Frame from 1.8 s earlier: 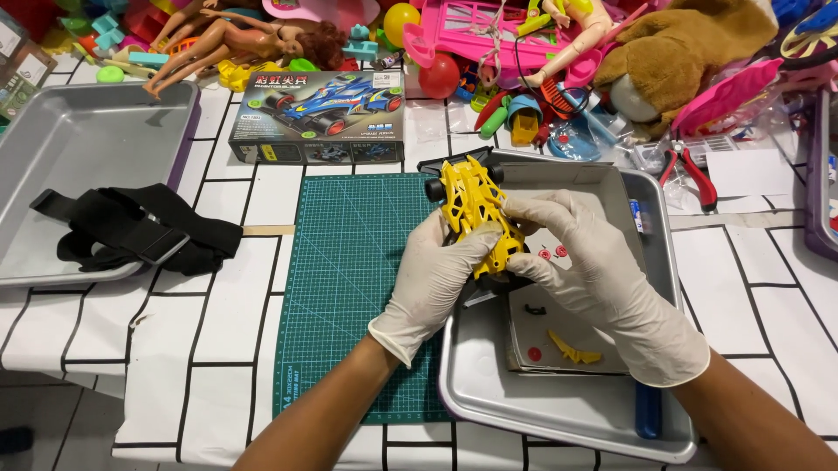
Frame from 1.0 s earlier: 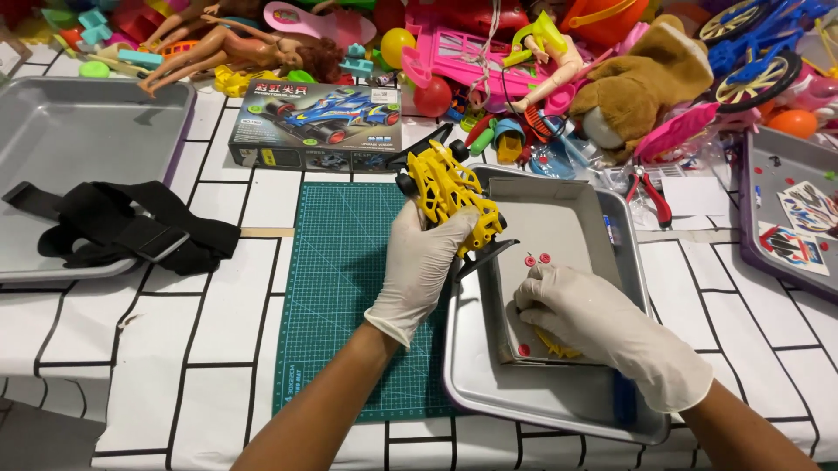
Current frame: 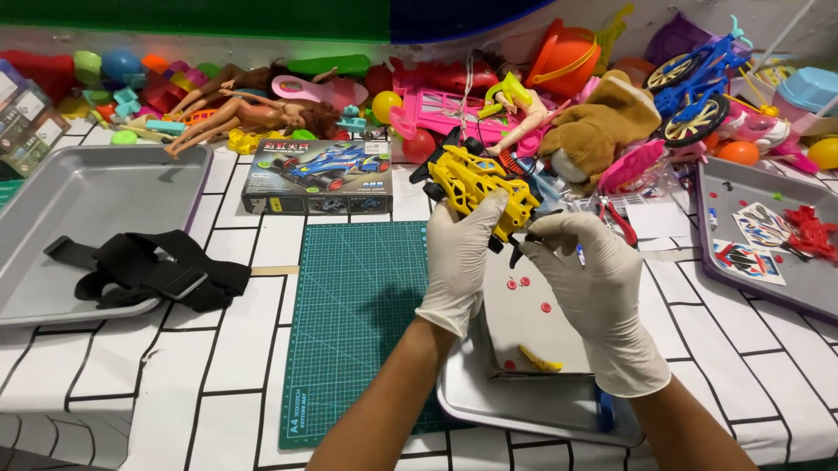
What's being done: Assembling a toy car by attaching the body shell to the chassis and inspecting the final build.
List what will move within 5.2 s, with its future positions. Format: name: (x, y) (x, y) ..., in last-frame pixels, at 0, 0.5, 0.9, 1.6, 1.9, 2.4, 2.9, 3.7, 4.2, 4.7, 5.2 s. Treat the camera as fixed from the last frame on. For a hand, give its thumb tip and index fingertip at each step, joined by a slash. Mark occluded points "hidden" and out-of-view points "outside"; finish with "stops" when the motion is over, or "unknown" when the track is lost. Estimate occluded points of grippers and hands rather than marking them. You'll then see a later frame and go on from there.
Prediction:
yellow toy car with black chassis: (482, 192) (473, 210) (463, 205) (468, 209) (468, 211) (450, 201) (443, 202) (450, 205) (455, 204) (478, 209) (485, 213)
yellow spoiler wing: (538, 361) (538, 361) (538, 361) (538, 361) (538, 361) (538, 361) (526, 348) (519, 331) (525, 299) (526, 254) (525, 253)
left hand: (506, 193)/(481, 186) (502, 210)/(471, 206) (498, 206)/(464, 200) (497, 207)/(465, 202) (486, 212)/(474, 203) (467, 204)/(448, 192) (470, 205)/(443, 195) (470, 207)/(457, 201) (482, 205)/(452, 187) (501, 225)/(479, 201) (510, 228)/(490, 203)
right hand: (517, 243)/(535, 222) (512, 241)/(517, 234) (514, 227)/(513, 228) (518, 222)/(524, 219) (511, 230)/(526, 220) (532, 230)/(546, 217) (536, 364)/(534, 356) (529, 315)/(518, 309) (523, 316)/(518, 295) (530, 259)/(538, 240) (530, 256)/(537, 234)

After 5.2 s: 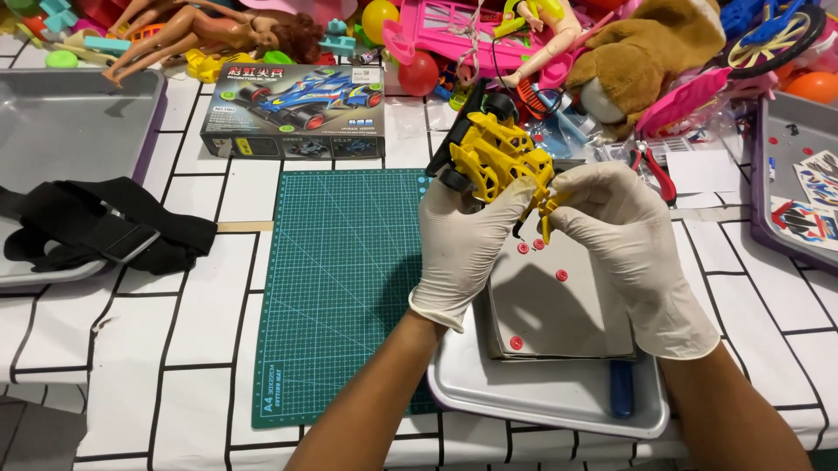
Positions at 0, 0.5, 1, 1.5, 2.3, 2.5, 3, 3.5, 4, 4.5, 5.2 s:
yellow toy car with black chassis: (499, 160) (503, 161) (506, 161) (508, 165) (515, 168) (518, 168) (526, 171) (527, 172) (519, 167) (469, 169) (485, 184)
yellow spoiler wing: (546, 212) (553, 207) (555, 205) (553, 207) (558, 205) (566, 204) (581, 210) (581, 210) (579, 210) (509, 215) (522, 233)
left hand: (530, 180)/(506, 146) (536, 180)/(518, 149) (539, 182)/(519, 152) (541, 191)/(507, 170) (543, 191)/(517, 164) (547, 197)/(515, 161) (559, 198)/(529, 165) (562, 198)/(526, 164) (550, 191)/(532, 162) (499, 160)/(481, 149) (515, 177)/(496, 165)
right hand: (552, 217)/(564, 188) (556, 213)/(570, 186) (559, 213)/(573, 185) (561, 211)/(574, 185) (559, 213)/(585, 142) (568, 207)/(581, 136) (582, 218)/(574, 151) (576, 213)/(574, 156) (594, 209)/(570, 156) (529, 257)/(524, 238) (550, 221)/(541, 206)

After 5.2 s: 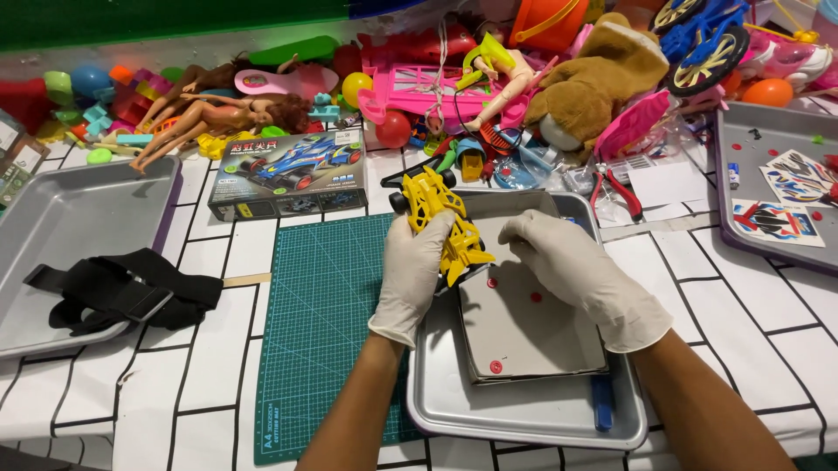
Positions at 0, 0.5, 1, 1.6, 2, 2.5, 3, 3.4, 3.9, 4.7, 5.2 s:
yellow toy car with black chassis: (439, 222) (486, 257) (494, 264) (493, 262) (495, 261) (491, 260) (431, 215) stops
yellow spoiler wing: (465, 263) (486, 310) (492, 319) (491, 317) (492, 317) (491, 314) (459, 255) (462, 251) stops
small red roller: hidden (537, 206) (528, 212) (530, 211) (530, 211) (494, 189) (456, 167) (424, 148) hidden hidden hidden
small red roller: (492, 283) (492, 283) (492, 283) (492, 283) (492, 283) (492, 283) (492, 283) (493, 268) (494, 248) stops
left hand: (461, 214)/(449, 205) (504, 258)/(502, 246) (514, 264)/(507, 254) (503, 267)/(500, 249) (502, 266)/(498, 248) (503, 261)/(498, 246) (446, 209)/(443, 200) (446, 206)/(440, 195) stops
right hand: (515, 248)/(506, 234) (535, 207)/(533, 183) (531, 208)/(531, 186) (531, 209)/(532, 186) (536, 208)/(532, 188) (526, 208)/(524, 197) (493, 286)/(490, 278) (495, 288)/(492, 273) (491, 257)/(488, 240) stops

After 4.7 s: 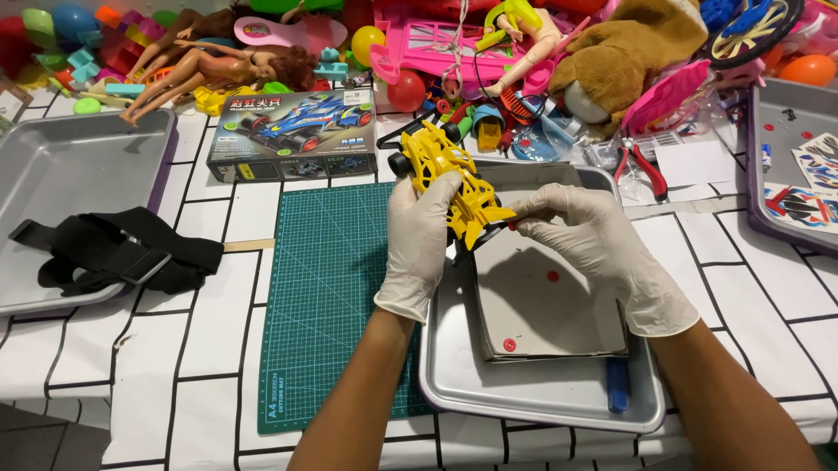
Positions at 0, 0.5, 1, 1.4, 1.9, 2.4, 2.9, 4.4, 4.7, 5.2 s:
small red roller: (512, 225) (514, 224) (516, 224) (516, 224) (520, 221) (522, 223) hidden (533, 207) (498, 245) (501, 251)
left hand: (465, 172)/(454, 161) (464, 171)/(455, 162) (460, 172)/(453, 161) (465, 171)/(455, 158) (459, 172)/(451, 158) (479, 176)/(464, 156) (481, 179)/(462, 159) (470, 175)/(457, 157) (471, 176)/(457, 160) (463, 174)/(446, 155)
right hand: (506, 231)/(504, 217) (510, 229)/(509, 215) (511, 229)/(509, 216) (511, 227)/(509, 215) (511, 224)/(511, 211) (519, 228)/(515, 214) (526, 226)/(515, 214) (532, 207)/(522, 183) (528, 215)/(519, 208) (508, 255)/(499, 248)

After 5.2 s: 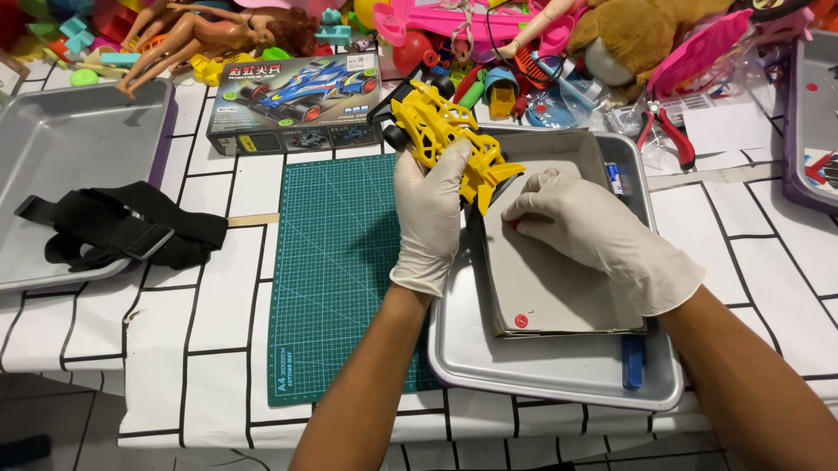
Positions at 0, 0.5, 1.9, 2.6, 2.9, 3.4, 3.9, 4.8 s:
yellow toy car with black chassis: (446, 140) (452, 144) (464, 142) (467, 144) (466, 143) (459, 145) (462, 148) (466, 148)
small red roller: (431, 59) (442, 64) (459, 59) (462, 61) (462, 60) (449, 63) (451, 67) (458, 64)
small red roller: (512, 224) (525, 186) hidden (535, 191) (535, 188) (536, 184) (540, 189) (540, 190)
left hand: (472, 140)/(453, 120) (473, 146)/(454, 128) (483, 145)/(465, 125) (486, 144)/(472, 127) (487, 141)/(474, 125) (475, 138)/(462, 125) (476, 141)/(465, 128) (482, 142)/(472, 131)
right hand: (519, 228)/(510, 221) (525, 194)/(526, 174) (525, 187)/(519, 175) (537, 190)/(532, 174) (536, 191)/(534, 179) (535, 184)/(531, 174) (537, 186)/(534, 182) (538, 186)/(529, 152)

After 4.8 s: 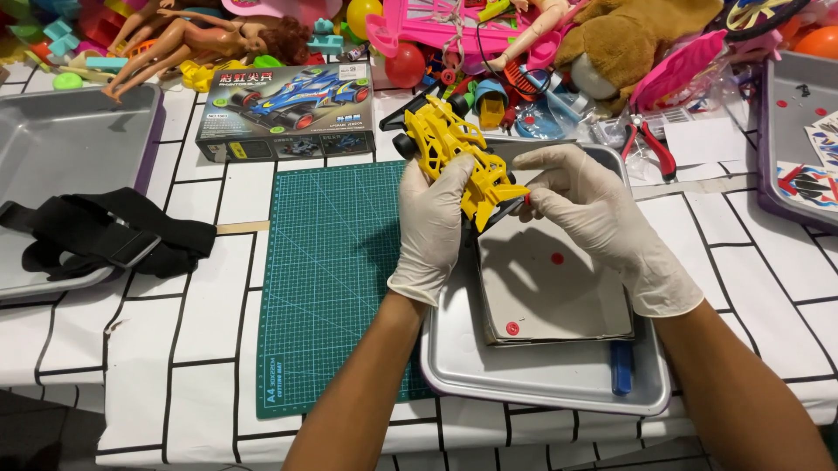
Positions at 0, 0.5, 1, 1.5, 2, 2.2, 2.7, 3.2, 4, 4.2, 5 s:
yellow spoiler wing: (495, 200) (492, 199) (502, 197) (508, 200) (496, 194) (501, 194) (500, 195) (493, 194) (494, 196) (494, 195) (492, 178)
small red roller: (528, 199) (530, 201) (533, 198) (533, 195) (533, 193) (533, 191) (532, 192) (529, 191) (527, 192) (528, 192) (518, 176)
left hand: (471, 152)/(461, 140) (466, 152)/(454, 139) (480, 147)/(463, 133) (490, 153)/(468, 135) (469, 145)/(457, 137) (482, 151)/(460, 131) (481, 151)/(460, 131) (471, 150)/(456, 135) (469, 151)/(456, 138) (470, 149)/(455, 138) (463, 141)/(446, 135)
right hand: (525, 195)/(517, 162) (523, 195)/(510, 171) (529, 193)/(522, 178) (535, 197)/(530, 180) (531, 190)/(526, 179) (533, 188)/(526, 180) (533, 190)/(526, 183) (529, 188)/(528, 176) (525, 198)/(522, 178) (526, 200)/(523, 175) (567, 266)/(568, 251)

